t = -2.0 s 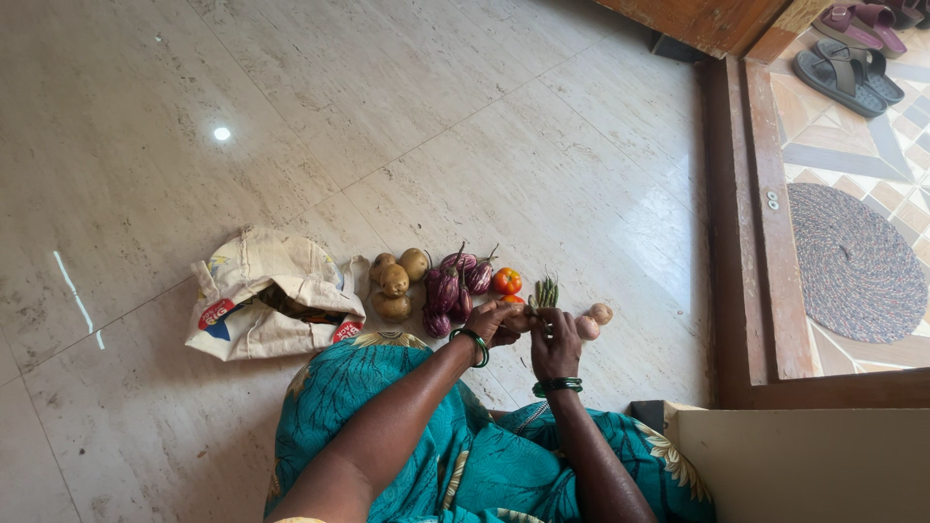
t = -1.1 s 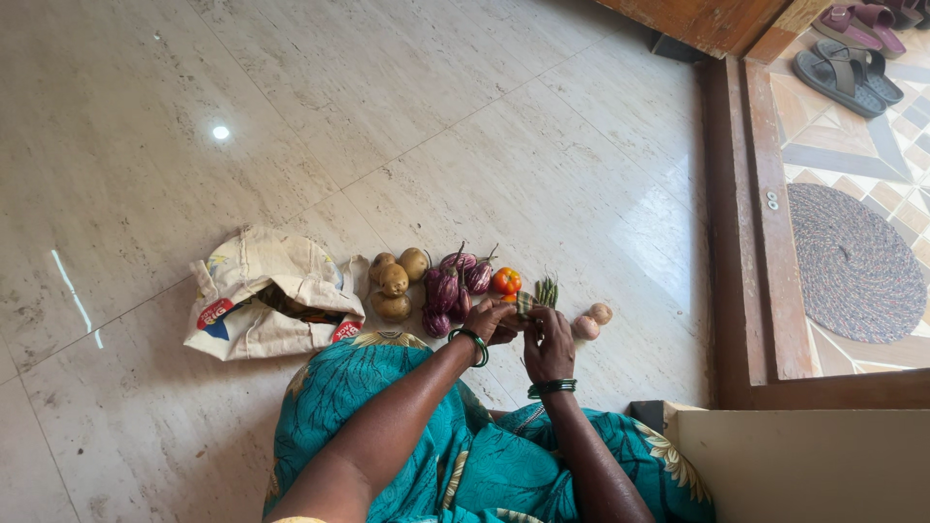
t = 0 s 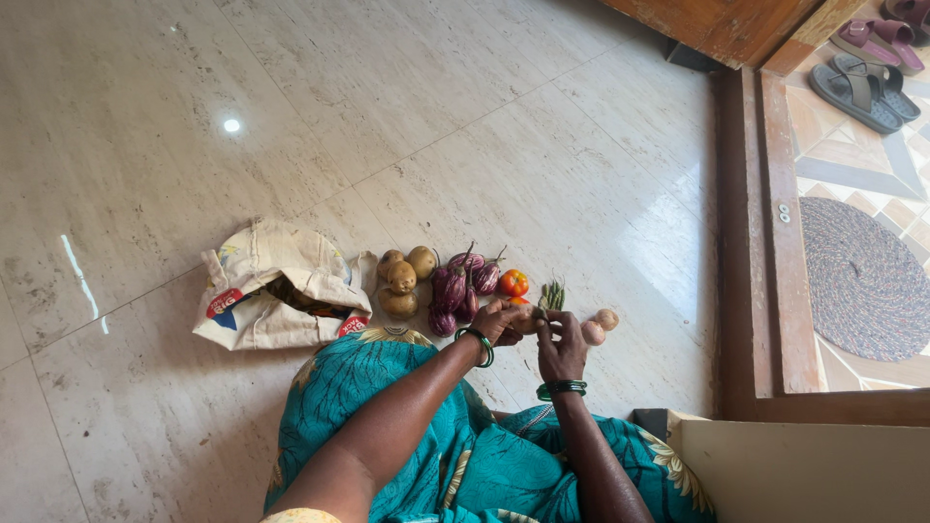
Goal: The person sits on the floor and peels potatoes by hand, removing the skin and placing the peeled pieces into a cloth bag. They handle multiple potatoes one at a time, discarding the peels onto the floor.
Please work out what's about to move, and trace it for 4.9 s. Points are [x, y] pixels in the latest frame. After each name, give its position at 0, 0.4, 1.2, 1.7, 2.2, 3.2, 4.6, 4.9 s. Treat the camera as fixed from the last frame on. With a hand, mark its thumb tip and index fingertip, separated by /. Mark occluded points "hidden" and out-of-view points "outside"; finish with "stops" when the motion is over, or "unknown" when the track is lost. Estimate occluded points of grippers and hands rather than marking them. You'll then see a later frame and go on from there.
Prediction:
small pinkish onion: [525, 321] [523, 310] [521, 319] [524, 314] [529, 329] [615, 330] stops
dark green scrub pad: [539, 315] [541, 318] [541, 317] [542, 316] hidden hidden [629, 364] [629, 368]
cream cloth bag: [282, 288] [282, 288] [282, 288] [282, 288] [282, 288] [282, 288] [287, 269] [290, 269]
left hand: [524, 308]/[519, 310] [521, 303]/[517, 302] [530, 321]/[517, 308] [525, 308]/[514, 303] [531, 321]/[525, 322] [523, 469]/[562, 496] [336, 223]/[349, 217] [296, 279]/[282, 268]
right hand: [541, 321]/[548, 319] [543, 321]/[548, 323] [546, 321]/[546, 315] [547, 324]/[549, 317] [526, 343]/[538, 310] [630, 344]/[633, 337] [644, 369]/[639, 355] [642, 373]/[638, 358]

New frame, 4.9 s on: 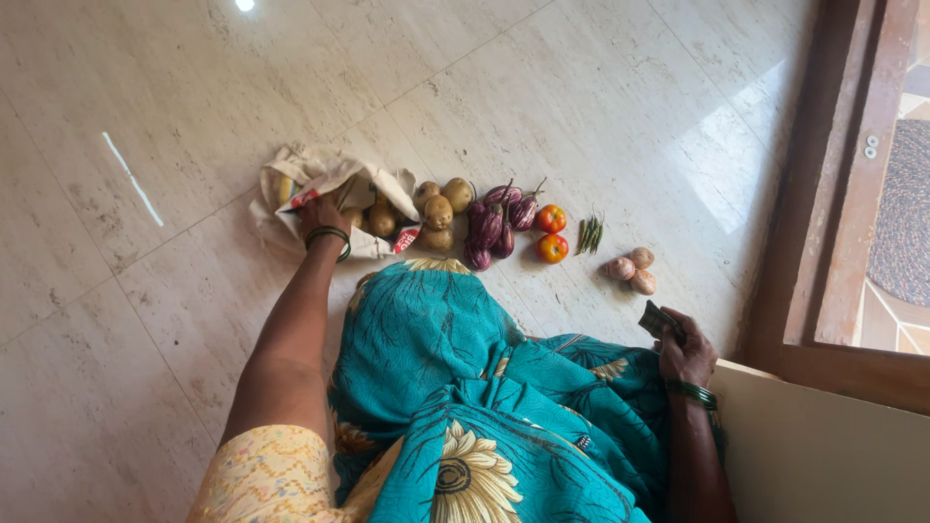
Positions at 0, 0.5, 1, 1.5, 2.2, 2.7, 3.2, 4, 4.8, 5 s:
dark green scrub pad: [655, 320] [660, 325] [656, 324] [655, 319] [582, 291] [568, 304] [563, 298] [569, 302] [534, 326] [534, 326]
cream cloth bag: [333, 203] [342, 215] [343, 220] [342, 219] [357, 215] stops
left hand: [340, 216]/[326, 203] [347, 222]/[318, 216] [340, 227]/[330, 227] [332, 217]/[331, 217] [549, 279]/[548, 278] [556, 286]/[548, 287] [555, 281]/[544, 285] [552, 278]/[543, 284] [549, 289]/[554, 287] [549, 290]/[555, 289]
right hand: [667, 325]/[666, 311] [672, 331]/[673, 314] [666, 327]/[667, 313] [665, 322]/[666, 307] [599, 297]/[592, 283] [578, 292]/[568, 287] [568, 298]/[563, 289] [573, 297]/[568, 293] [586, 292]/[588, 283] [572, 296]/[568, 286]

